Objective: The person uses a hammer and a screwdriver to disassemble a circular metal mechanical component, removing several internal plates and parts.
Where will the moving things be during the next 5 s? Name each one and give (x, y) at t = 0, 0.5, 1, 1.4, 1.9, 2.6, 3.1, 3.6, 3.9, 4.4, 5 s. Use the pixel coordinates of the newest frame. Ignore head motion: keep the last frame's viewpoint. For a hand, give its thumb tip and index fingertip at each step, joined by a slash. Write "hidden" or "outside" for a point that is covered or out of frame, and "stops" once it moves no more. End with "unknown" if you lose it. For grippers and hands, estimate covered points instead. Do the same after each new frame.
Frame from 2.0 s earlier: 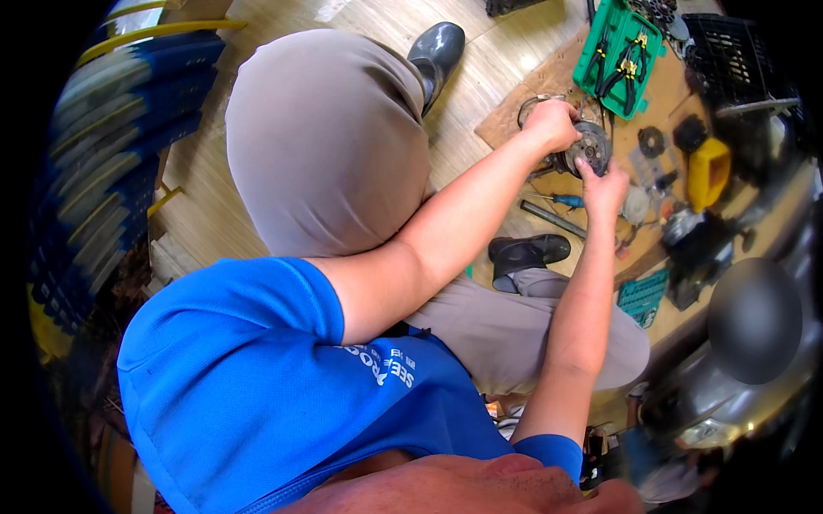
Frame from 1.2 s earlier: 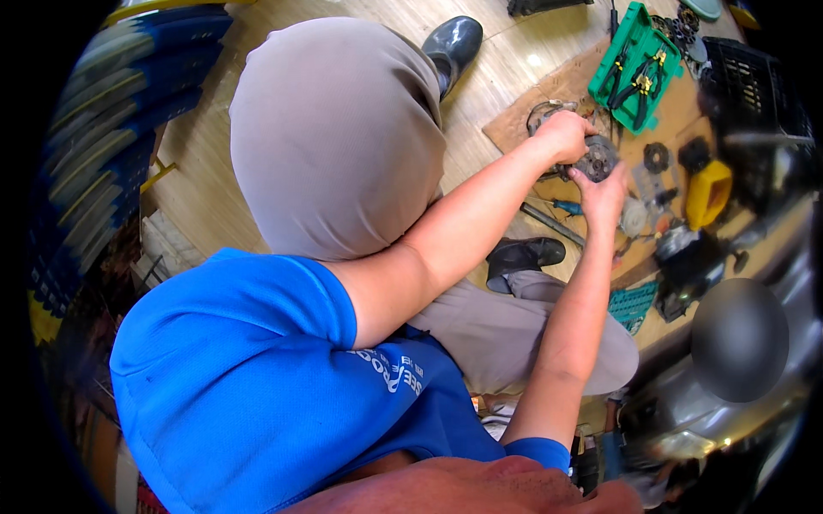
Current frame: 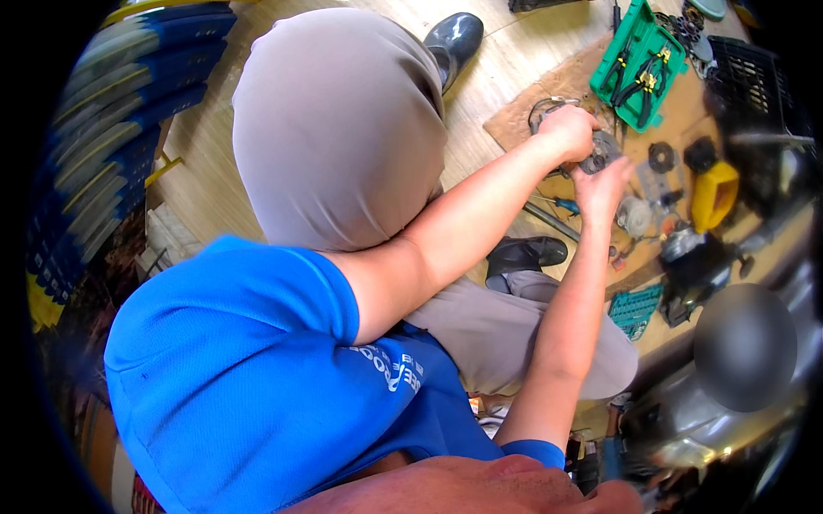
round metal clutch plate: (599, 153) (598, 154) (592, 165) (595, 164) (595, 159) (598, 158) (596, 154) (597, 154) (598, 156) (634, 184) (638, 201)
left hand: (591, 148)/(596, 129) (593, 149)/(597, 132) (593, 148)/(589, 134) (595, 142)/(594, 133) (592, 144)/(590, 130) (592, 152)/(582, 128) (588, 148)/(574, 124) (589, 151)/(578, 127) (599, 138)/(582, 130) (606, 99)/(606, 111) (591, 86)/(595, 94)
right hand: (574, 160)/(613, 155) (571, 162)/(622, 153) (573, 179)/(623, 144) (578, 183)/(624, 143) (579, 179)/(621, 138) (575, 171)/(622, 154) (573, 169)/(623, 152) (574, 170)/(622, 152) (567, 161)/(625, 153) (626, 174)/(647, 168) (670, 225)/(648, 179)

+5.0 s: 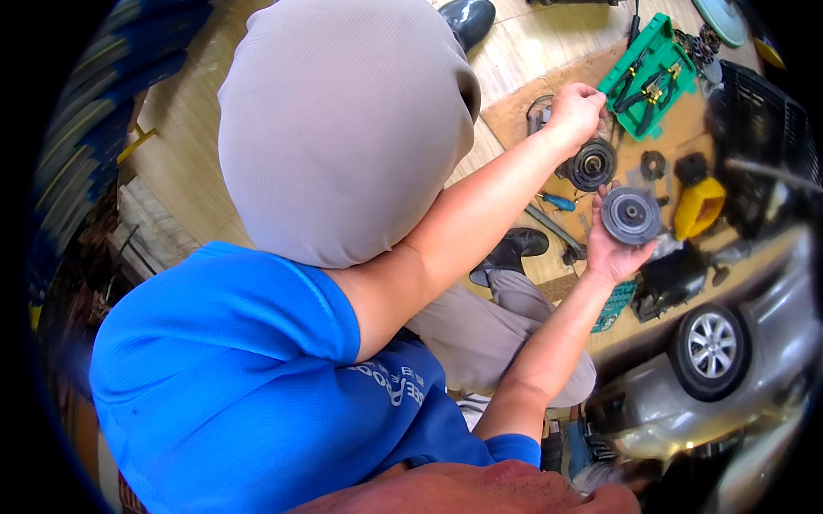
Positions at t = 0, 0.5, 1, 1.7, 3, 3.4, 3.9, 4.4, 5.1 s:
round metal clutch plate: (631, 215) (633, 214) (632, 213) (634, 214) (598, 173) (594, 168) (595, 165) (595, 162) (594, 156)
left hand: (603, 94)/(604, 102) (604, 96)/(605, 104) (604, 96)/(603, 105) (597, 92)/(601, 100) (603, 158)/(600, 143) (593, 154)/(591, 137) (593, 157)/(586, 134) (590, 153)/(581, 127) (590, 150)/(582, 123)
right hand: (660, 244)/(643, 193) (662, 249)/(650, 193) (659, 250)/(647, 192) (658, 245)/(648, 193) (573, 183)/(626, 155) (570, 183)/(622, 150) (572, 174)/(613, 163) (568, 170)/(622, 165) (569, 165)/(624, 160)

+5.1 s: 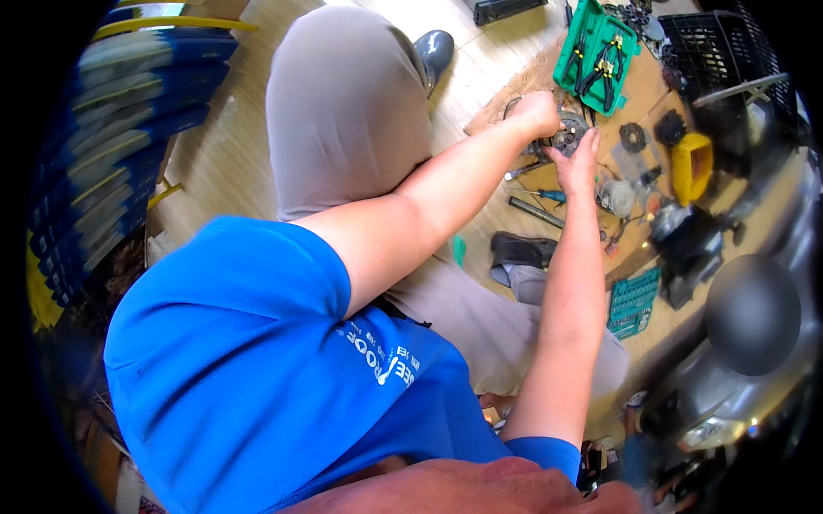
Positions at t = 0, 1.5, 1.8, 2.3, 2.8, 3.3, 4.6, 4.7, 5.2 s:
round metal clutch plate: (568, 134) (598, 118) (582, 130) (620, 135) (635, 215) (630, 202) (618, 195) stops
left hand: (563, 129)/(549, 110) (587, 99)/(568, 93) (577, 113)/(558, 114) (604, 135)/(596, 111) (631, 233)/(628, 227) (606, 219)/(599, 196) (602, 217)/(597, 175) stops
right hand: (549, 148)/(595, 128) (618, 131)/(616, 129) (598, 140)/(600, 135) (635, 141)/(637, 131) (667, 227)/(643, 211) (670, 210)/(645, 181) (653, 200)/(627, 170) stops

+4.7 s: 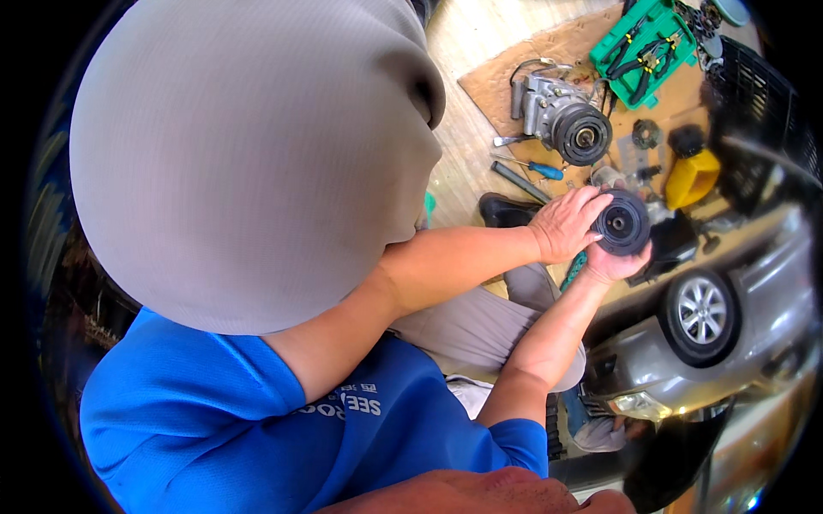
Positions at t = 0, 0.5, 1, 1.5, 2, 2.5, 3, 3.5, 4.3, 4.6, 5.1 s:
round metal clutch plate: (619, 222) (617, 222) (615, 213) (613, 211) (612, 208) (612, 200) (615, 197) (612, 198) (615, 201) (617, 204) (613, 198)
left hand: (595, 238)/(608, 195) (594, 237)/(608, 193) (600, 237)/(603, 190) (597, 231)/(599, 189) (594, 228)/(596, 186) (595, 223)/(594, 178) (594, 222)/(597, 171) (592, 222)/(595, 172) (601, 232)/(602, 179) (599, 233)/(603, 183) (595, 221)/(598, 175)
right hand: (652, 242)/(637, 193) (652, 241)/(636, 194) (644, 225)/(630, 193) (647, 224)/(627, 190) (648, 221)/(628, 186) (649, 212)/(629, 179) stops

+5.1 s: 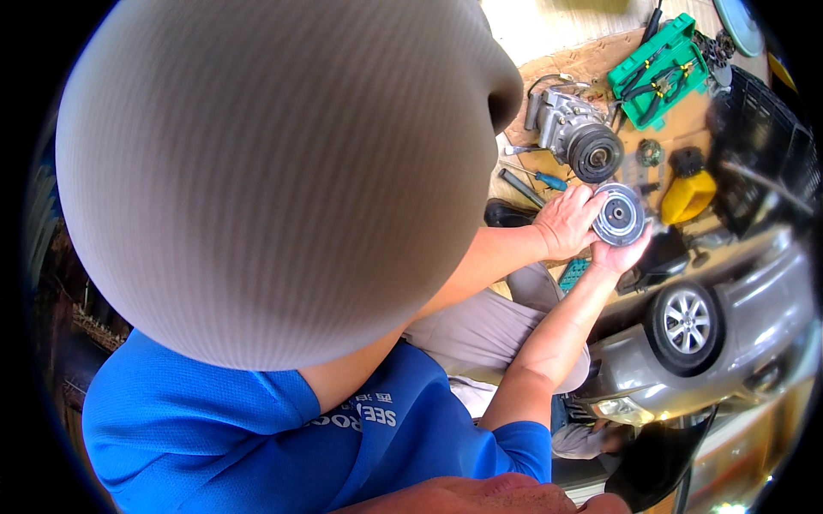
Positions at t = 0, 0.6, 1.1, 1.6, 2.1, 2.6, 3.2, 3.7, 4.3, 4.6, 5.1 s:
round metal clutch plate: (617, 215) (615, 212) (615, 211) (621, 217) (601, 209) (609, 181) (613, 208) stops
left hand: (600, 235)/(607, 192) (599, 234)/(603, 191) (597, 235)/(599, 190) (592, 229)/(606, 200) (605, 210)/(588, 208) (596, 179)/(602, 174) (598, 207)/(598, 208) (598, 206)/(597, 204) (597, 208)/(584, 204) stops
right hand: (649, 227)/(633, 194) (652, 224)/(632, 190) (654, 222)/(632, 189) (654, 226)/(639, 196) (576, 217)/(626, 191) (622, 212)/(633, 207) (626, 226)/(633, 224) (626, 234)/(634, 227) (623, 224)/(624, 217) (626, 224)/(626, 217) (627, 224)/(632, 219)

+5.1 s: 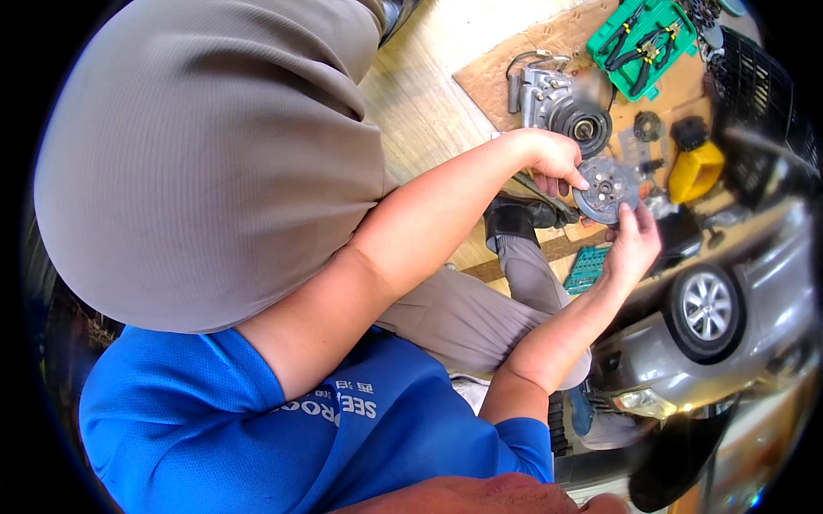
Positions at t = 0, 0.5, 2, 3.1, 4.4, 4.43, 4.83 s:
round metal clutch plate: (604, 190) (606, 196) (587, 268) (565, 188) (581, 127) stops
left hand: (586, 188)/(571, 184) (590, 196)/(592, 175) (577, 261)/(576, 238) (551, 191)/(529, 168) (577, 133)/(554, 101) stops
right hand: (625, 203)/(631, 197) (621, 211)/(632, 199) (611, 284)/(620, 263) (587, 196)/(596, 176) (600, 135)/(607, 125) stops

